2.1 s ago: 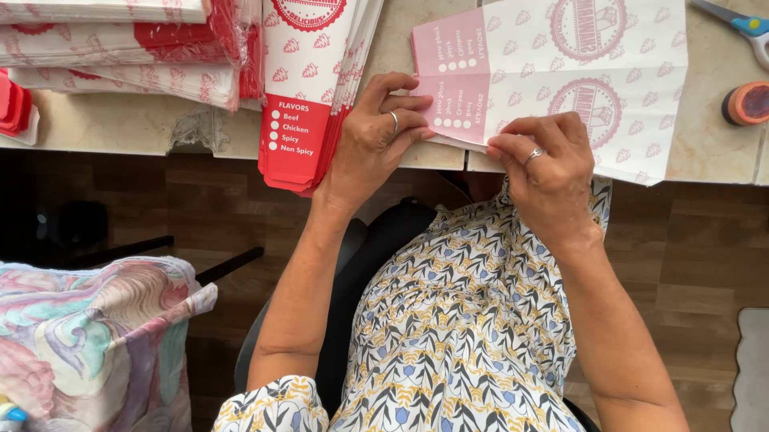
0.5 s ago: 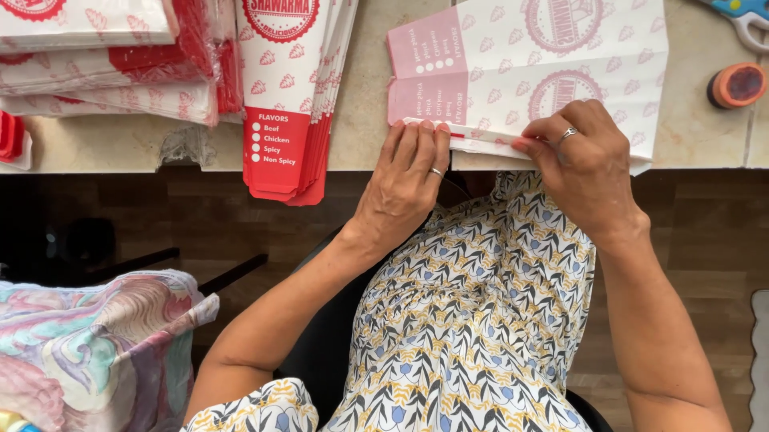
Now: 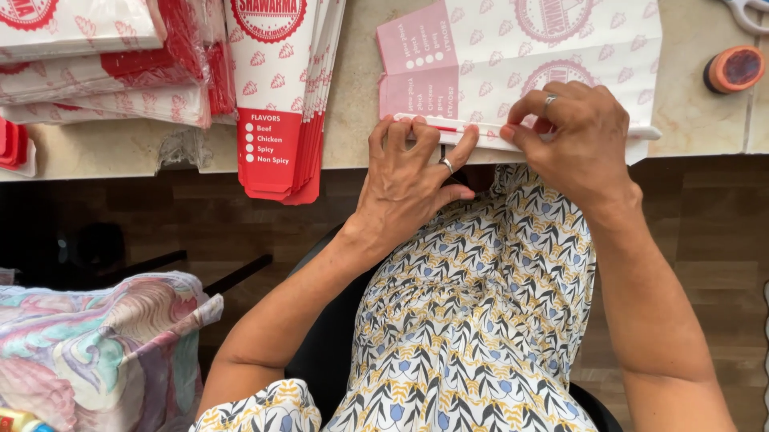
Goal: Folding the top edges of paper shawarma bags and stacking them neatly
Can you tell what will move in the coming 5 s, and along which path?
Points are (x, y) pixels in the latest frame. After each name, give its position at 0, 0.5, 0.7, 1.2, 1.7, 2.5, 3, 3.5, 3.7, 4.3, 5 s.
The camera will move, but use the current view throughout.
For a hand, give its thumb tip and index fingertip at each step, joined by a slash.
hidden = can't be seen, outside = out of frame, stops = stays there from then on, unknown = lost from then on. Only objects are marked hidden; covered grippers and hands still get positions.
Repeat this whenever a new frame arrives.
red and white shawarma paper bag: (524, 62) (528, 65) (528, 65) (528, 63) (529, 66) (524, 62) (527, 63) (517, 58) (514, 54) (509, 51) (518, 57)
small round orange container: (734, 70) (734, 70) (734, 70) (734, 70) (734, 70) (616, 113) (619, 147) (620, 142) (512, 135) (492, 133) (425, 128)
left hand: (475, 195)/(474, 129) (471, 208)/(509, 129) (468, 206)/(512, 128) (466, 204)/(510, 128) (464, 201)/(510, 127) (462, 194)/(507, 126) (462, 187)/(507, 126) (451, 185)/(494, 123) (450, 182)/(494, 123) (439, 174)/(436, 106) (496, 158)/(472, 121)
right hand: (501, 125)/(516, 124) (551, 134)/(566, 130) (546, 134)/(562, 128) (571, 135)/(597, 132) (600, 134)/(630, 122) (601, 113)/(615, 105) (592, 155)/(614, 132) (597, 142)/(616, 128) (500, 150)/(512, 125) (479, 145)/(487, 123) (494, 162)/(509, 132)

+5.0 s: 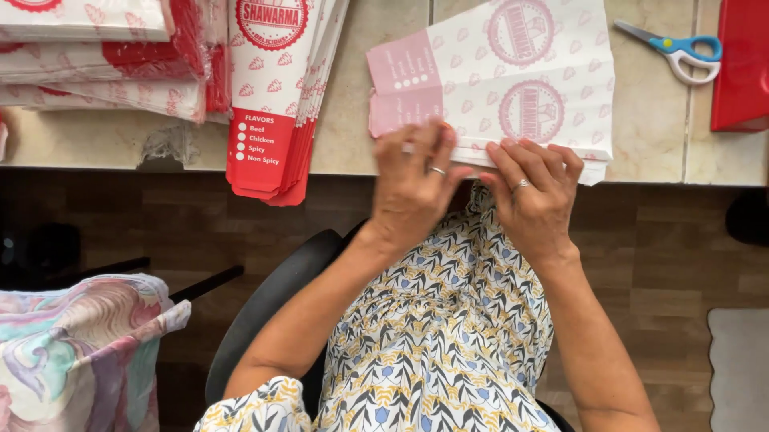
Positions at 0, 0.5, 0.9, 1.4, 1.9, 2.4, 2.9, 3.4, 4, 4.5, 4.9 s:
red and white shawarma paper bag: (500, 79) (498, 77) (499, 81) (499, 80) (503, 82) (512, 51) (514, 65) (513, 75) (514, 89) stops
small round orange container: (412, 136) (369, 130) (387, 129) (366, 118) (345, 107) stops
left hand: (477, 169)/(457, 132) (380, 130)/(369, 125) (394, 126)/(394, 125) (375, 130)/(371, 98) (460, 170)/(459, 149) (481, 149)/(473, 109) (492, 155)/(469, 107) (493, 157)/(469, 106) (437, 88)/(432, 99) (424, 85)/(420, 99) (427, 81)/(427, 95)
right hand: (475, 173)/(490, 146) (480, 164)/(489, 142) (481, 165)/(490, 145) (486, 138)/(496, 146) (478, 139)/(486, 148) (489, 108)/(495, 112) outside (495, 86)/(502, 80) (480, 107)/(482, 108) (538, 129)/(539, 134) (551, 117)/(551, 128)

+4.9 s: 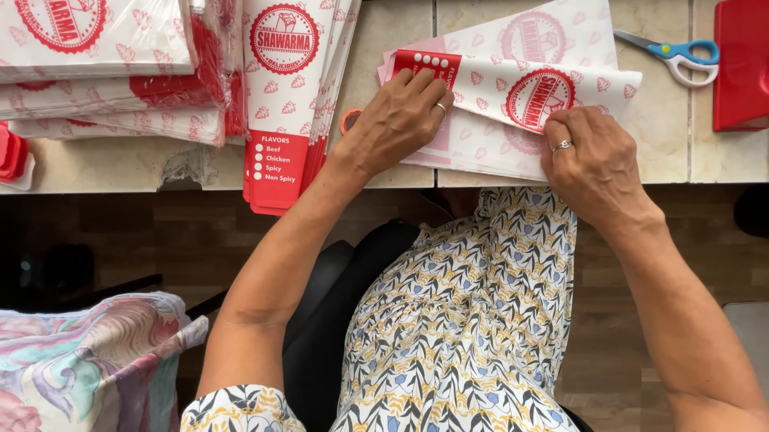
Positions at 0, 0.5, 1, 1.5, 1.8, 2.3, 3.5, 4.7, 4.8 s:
red and white shawarma paper bag: (517, 96) (517, 117) (516, 115) (513, 118) (513, 118) (512, 119) (518, 110) (506, 115) (504, 115)
small round orange container: (351, 122) (351, 122) (351, 122) (351, 122) (351, 122) (351, 122) (388, 84) (646, 97) (604, 124)
left hand: (430, 92)/(432, 105) (432, 118)/(438, 122) (427, 117)/(433, 123) (430, 119)/(443, 119) (436, 129)/(440, 134) (501, 190)/(483, 132) (497, 192)/(500, 146) (498, 200)/(503, 134) (498, 200)/(502, 135)
right hand: (553, 122)/(554, 133) (566, 150)/(568, 157) (580, 144)/(576, 158) (574, 159)/(578, 164) (588, 157)/(564, 161) (587, 170)/(561, 163) (383, 91)/(375, 79) (634, 98)/(651, 78) (590, 131)/(600, 114)

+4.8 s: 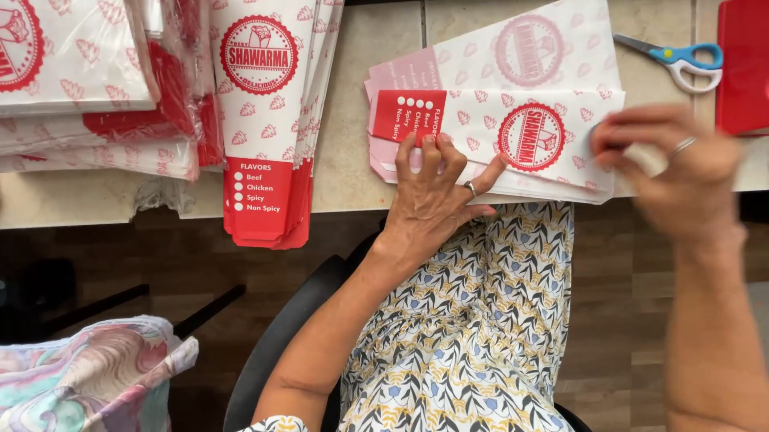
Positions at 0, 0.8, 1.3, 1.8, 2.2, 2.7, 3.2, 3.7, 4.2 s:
red and white shawarma paper bag: (502, 132) (507, 132) (509, 132) (446, 93) (276, 126) (270, 104) (262, 126) stops
small round orange container: (608, 142) (377, 116) (672, 130) (665, 134) (665, 134) (677, 142) (680, 163) stops
left hand: (496, 218)/(501, 154) (495, 213)/(492, 166) (444, 155)/(509, 141) (352, 124)/(363, 86) (313, 183)/(254, 189) (302, 154)/(243, 149) (407, 183)/(381, 120) (414, 189)/(387, 116) (410, 187)/(372, 114)
right hand: (593, 149)/(604, 131) (377, 113)/(372, 108) (654, 112)/(668, 108) (648, 113)/(665, 109) (651, 115)/(664, 111) (670, 122)/(685, 111) (565, 198)/(594, 144) (565, 210)/(596, 146) (569, 205)/(611, 141)

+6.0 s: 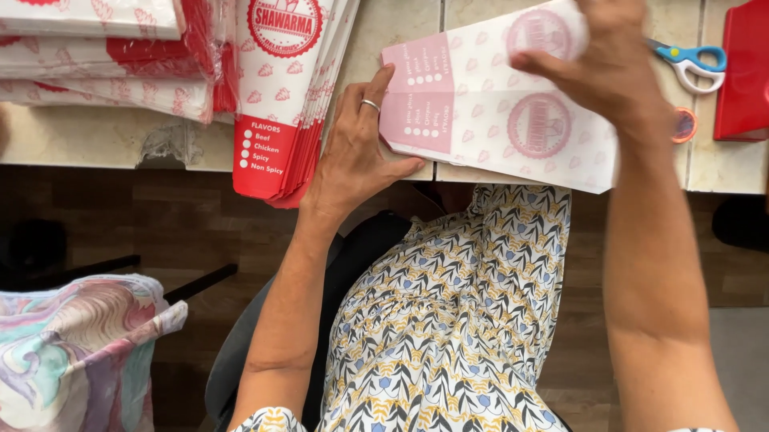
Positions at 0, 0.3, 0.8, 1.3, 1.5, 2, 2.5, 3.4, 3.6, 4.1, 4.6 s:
left hand: (418, 159)/(387, 68) (417, 157)/(391, 70) (416, 159)/(390, 71) (413, 155)/(396, 104) (413, 155)/(395, 114) (417, 155)/(393, 114) stops
right hand: (527, 75)/outside (585, 208)/(630, 84) (577, 199)/(618, 105) (574, 192)/(611, 132) (568, 189)/(603, 155) (568, 186)/(603, 157) (567, 186)/(604, 155) (483, 157)/(492, 156) (484, 156)/(493, 155) (488, 154)/(493, 155) (491, 148)/(498, 152)

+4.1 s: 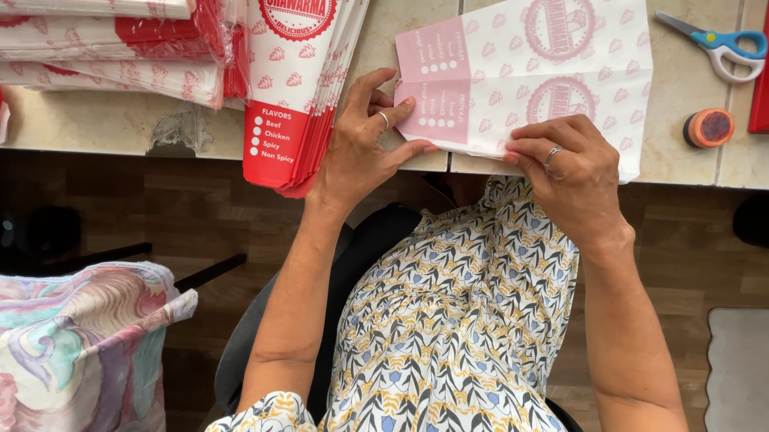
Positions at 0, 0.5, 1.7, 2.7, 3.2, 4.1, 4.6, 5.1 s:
left hand: (432, 146)/(406, 108) (432, 141)/(406, 108) (431, 140)/(409, 106) (434, 147)/(410, 106) (430, 136)/(411, 103) (423, 142)/(409, 119) (419, 136)/(408, 133) (424, 123)/(409, 127)
right hand: (505, 146)/(510, 146) (509, 139)/(516, 144) (498, 146)/(509, 143) (499, 144)/(509, 142) (495, 144)/(502, 146) (471, 137)/(475, 144) (473, 135)/(476, 141) (475, 132)/(482, 138)

